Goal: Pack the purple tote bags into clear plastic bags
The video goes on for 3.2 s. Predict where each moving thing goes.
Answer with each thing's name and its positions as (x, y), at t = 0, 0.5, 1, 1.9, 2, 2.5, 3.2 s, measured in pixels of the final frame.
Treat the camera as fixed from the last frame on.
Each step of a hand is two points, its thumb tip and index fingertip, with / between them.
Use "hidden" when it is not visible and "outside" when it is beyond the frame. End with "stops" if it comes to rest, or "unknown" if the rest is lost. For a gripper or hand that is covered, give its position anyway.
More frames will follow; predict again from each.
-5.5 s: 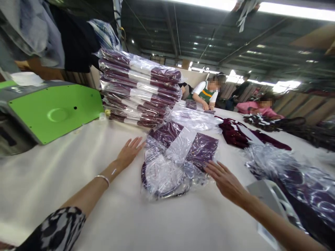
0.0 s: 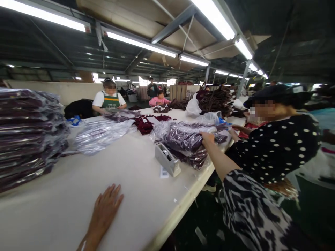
purple tote bag in open clear plastic bag: hidden (166, 106) (90, 189) (76, 207) (80, 204) (88, 200) (86, 191)
left hand: (120, 197)/(121, 187) (115, 194)/(118, 187) outside outside outside outside (71, 250)/(72, 238)

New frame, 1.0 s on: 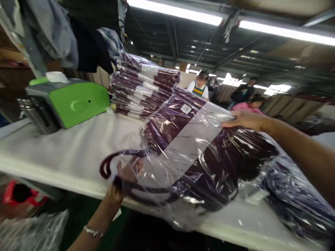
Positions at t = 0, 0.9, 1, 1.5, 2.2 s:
purple tote bag in open clear plastic bag: (196, 146) (174, 148) (176, 149) (177, 150) (185, 145)
left hand: (126, 159)/(139, 157) (144, 179)/(147, 177) (145, 179)/(148, 178) (143, 176)/(145, 174) (169, 168)/(169, 162)
right hand: (222, 121)/(222, 119) (202, 191)/(204, 173) (200, 191)/(204, 174) (199, 192)/(195, 185) (223, 140)/(222, 145)

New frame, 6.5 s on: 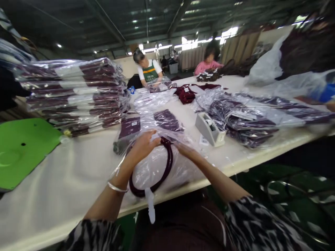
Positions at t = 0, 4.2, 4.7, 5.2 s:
small white packet: hidden hidden (218, 175) (184, 197)
right hand: (169, 146)/(165, 141) (256, 100)/(254, 102) (228, 182)/(229, 180) (188, 206)/(193, 203)

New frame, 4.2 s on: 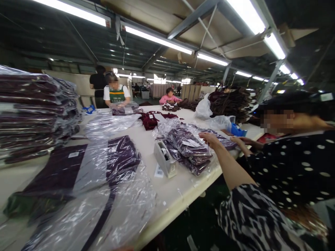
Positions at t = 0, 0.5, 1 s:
small white packet: hidden (156, 227) outside
right hand: (198, 135)/(198, 135) (158, 240)/(164, 233) outside

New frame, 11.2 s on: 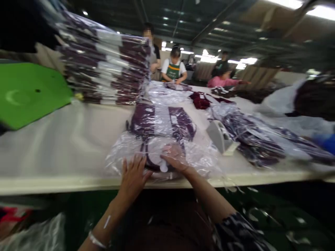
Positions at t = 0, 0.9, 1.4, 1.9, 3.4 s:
left hand: (147, 171)/(146, 158) (113, 162)/(110, 150) (97, 170)/(104, 162) (98, 166)/(99, 161) (105, 178)/(111, 161)

